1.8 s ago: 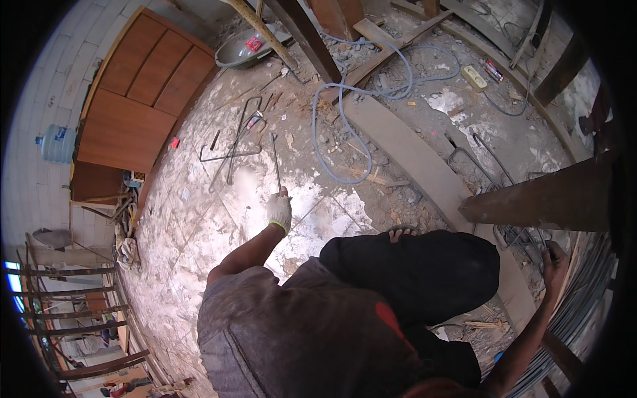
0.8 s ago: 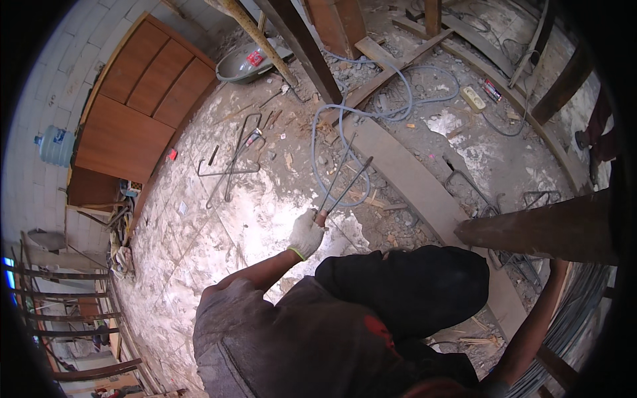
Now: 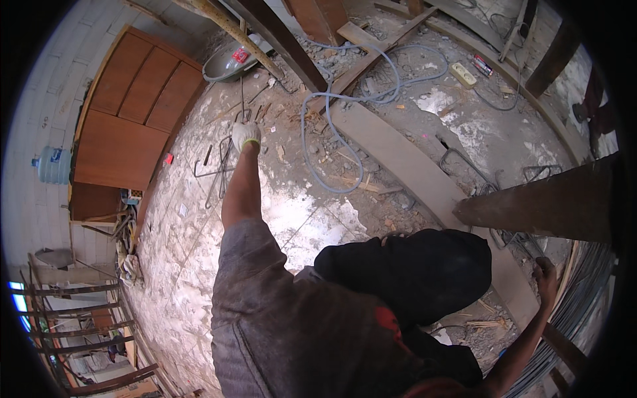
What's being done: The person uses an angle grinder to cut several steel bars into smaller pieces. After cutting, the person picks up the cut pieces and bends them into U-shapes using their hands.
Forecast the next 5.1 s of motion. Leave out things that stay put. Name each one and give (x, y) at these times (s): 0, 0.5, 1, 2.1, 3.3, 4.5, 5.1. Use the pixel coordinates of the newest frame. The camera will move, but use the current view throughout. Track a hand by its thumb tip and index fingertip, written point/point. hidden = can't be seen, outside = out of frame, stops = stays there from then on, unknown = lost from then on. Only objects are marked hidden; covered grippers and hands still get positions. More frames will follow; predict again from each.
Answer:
bent steel bar with hooked ends: hidden (539, 202) (557, 208) hidden hidden hidden hidden
left hand: (248, 117)/(241, 125) (340, 145)/(333, 136) (429, 212)/(429, 209) (591, 278)/(573, 292) (606, 171)/(597, 202) (575, 147)/(564, 156) (581, 248)/(560, 256)
right hand: (537, 266)/(538, 260) (519, 253)/(521, 252) (540, 234)/(536, 237) (580, 285)/(575, 289) (554, 296)/(555, 294) unknown

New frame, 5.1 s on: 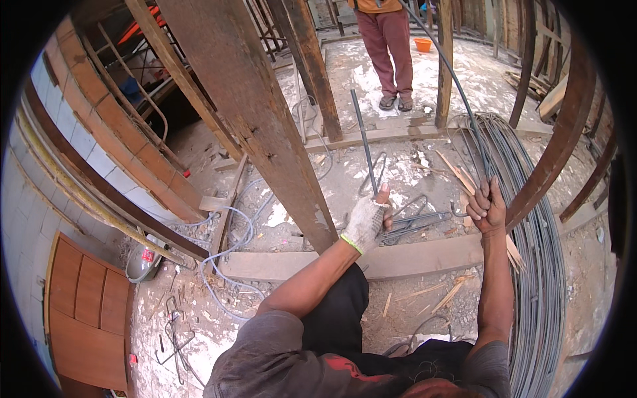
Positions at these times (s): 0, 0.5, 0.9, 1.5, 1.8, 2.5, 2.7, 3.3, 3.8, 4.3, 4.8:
bent steel bar with hooked ends: (458, 85) (396, 82) (320, 186) (195, 323) (179, 329) (192, 326) stops
bent steel bar with hooked ends: hidden hidden hidden hidden hidden (402, 224) (412, 224) (426, 199) (436, 183) (433, 150) (407, 141)
long U-shaped steel bar: hidden hidden hidden hidden hidden hidden hidden (394, 189) (428, 212) (423, 210) (407, 269)
left hand: (388, 181)/(384, 205) (398, 185)/(393, 159) (368, 224)/(375, 205) (172, 329)/(176, 331) (180, 326)/(177, 325) (269, 322)/(272, 322) (274, 324)/(278, 324) (306, 276)/(306, 260) (416, 207)/(405, 193) (425, 177)/(417, 176) (393, 143)/(401, 164)
right hand: (496, 175)/(488, 194) (469, 184)/(463, 198) (433, 203)/(432, 206) (395, 232)/(389, 222) (394, 246)/(390, 237) (374, 232)/(381, 237) (361, 236)/(371, 235) (427, 240)/(434, 229) (452, 234)/(453, 252) (453, 204)/(452, 224) (425, 199)/(425, 223)

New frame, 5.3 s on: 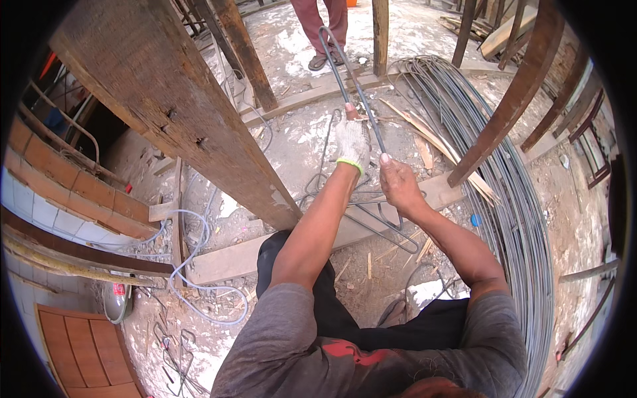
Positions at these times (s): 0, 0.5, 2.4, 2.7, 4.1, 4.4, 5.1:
bent steel bar with hooked ends: (356, 90) (342, 97) (359, 107) (379, 210) (246, 333) (210, 373) hidden
left hand: (349, 100)/(358, 127) (329, 102)/(338, 120) (373, 153)/(367, 163) (371, 238)/(366, 244) (227, 346)/(231, 347) (171, 335)/(172, 338) (262, 265)/(258, 246)
right hand: (387, 152)/(390, 176) (399, 175)/(396, 186) (418, 159)/(415, 177) (466, 127)/(457, 147) (394, 183)/(380, 171) (389, 166)/(387, 158) (380, 203)/(381, 194)

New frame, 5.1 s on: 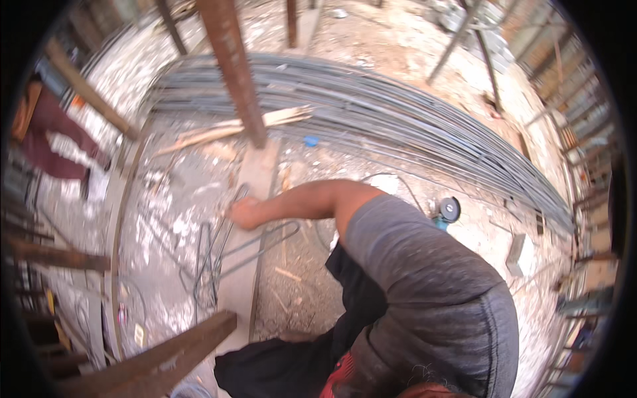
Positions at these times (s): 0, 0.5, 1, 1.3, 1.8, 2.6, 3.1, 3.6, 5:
bent steel bar with hooked ends: (229, 219) (223, 202) (194, 208) (147, 186) (88, 237) (76, 266) (99, 257) (74, 282) (46, 223)
left hand: (232, 393)/(215, 381) (242, 345)/(225, 334) (208, 225)/(192, 223) (164, 220)/(172, 225) (119, 251)/(141, 246) (119, 246)/(141, 244) (129, 225)/(150, 220) (113, 271)/(122, 223) (161, 227)/(166, 208)
right hand: (242, 225)/(235, 218) (231, 205)/(236, 196) (200, 195)/(208, 192) (165, 185)/(148, 163) (179, 218)/(196, 223) (190, 246)/(216, 251) (208, 252)/(223, 249) (211, 206)/(240, 215) (218, 248)/(218, 234)

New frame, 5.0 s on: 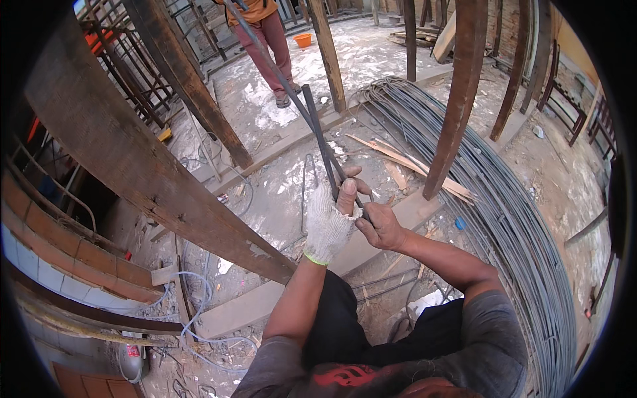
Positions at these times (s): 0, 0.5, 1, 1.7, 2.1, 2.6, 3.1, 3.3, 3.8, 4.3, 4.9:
bent steel bar with hooked ends: (304, 109) (124, 346) (192, 395) (212, 366) (212, 366) hidden hidden hidden hidden hidden hidden
long U-shaped steel bar: (383, 286) (383, 286) (383, 286) (383, 286) (352, 290) (353, 221) (329, 180) (327, 171) (335, 173) (343, 164) (367, 163)
short hooked steel rod: hidden hidden hidden hidden hidden (320, 249) (303, 229) (304, 228) (317, 234) (315, 241) (337, 212)
left hand: (349, 177)/(354, 172) (163, 343)/(164, 322) outside (273, 364)/(276, 359) (289, 346)/(294, 343) (321, 268)/(327, 271) (322, 247)/(326, 260) (323, 244)/(332, 254) (331, 253)/(342, 262) (338, 258)/(347, 264) (348, 230)/(356, 229)
right hand: (353, 223)/(360, 216) (328, 270)/(323, 257) (332, 272)/(329, 263) (380, 272)/(375, 267) (379, 292)/(367, 280) (354, 236)/(345, 237) (345, 195)/(337, 207) (348, 188)/(343, 205) (355, 182)/(352, 202) (357, 182)/(355, 208) (372, 151)/(360, 179)

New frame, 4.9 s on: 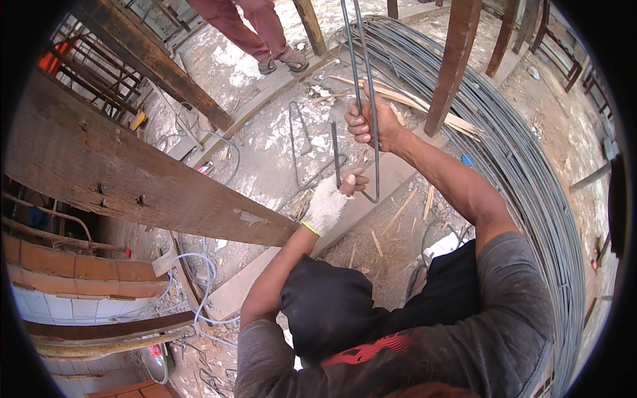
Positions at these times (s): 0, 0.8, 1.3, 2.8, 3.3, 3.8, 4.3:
long U-shaped steel bar: (366, 95) (313, 113) (278, 102) (286, 86) (324, 42) (314, 101) (359, 126)
short hooked steel rod: (336, 157) (266, 109) (263, 126) (277, 105) (279, 81) (309, 90) (334, 98)
left hand: (352, 176)/(360, 174) (294, 110)/(308, 124) (281, 116)/(295, 110) (292, 99)/(310, 103) (298, 87)/(308, 101) (276, 96)/(281, 114) (337, 114)/(333, 123)
right hand: (368, 83)/(358, 116) (358, 155)/(343, 187) (369, 135)/(356, 137) (368, 119)/(369, 132) (414, 80)/(418, 84) (399, 111)/(395, 125) (385, 109)/(391, 97)

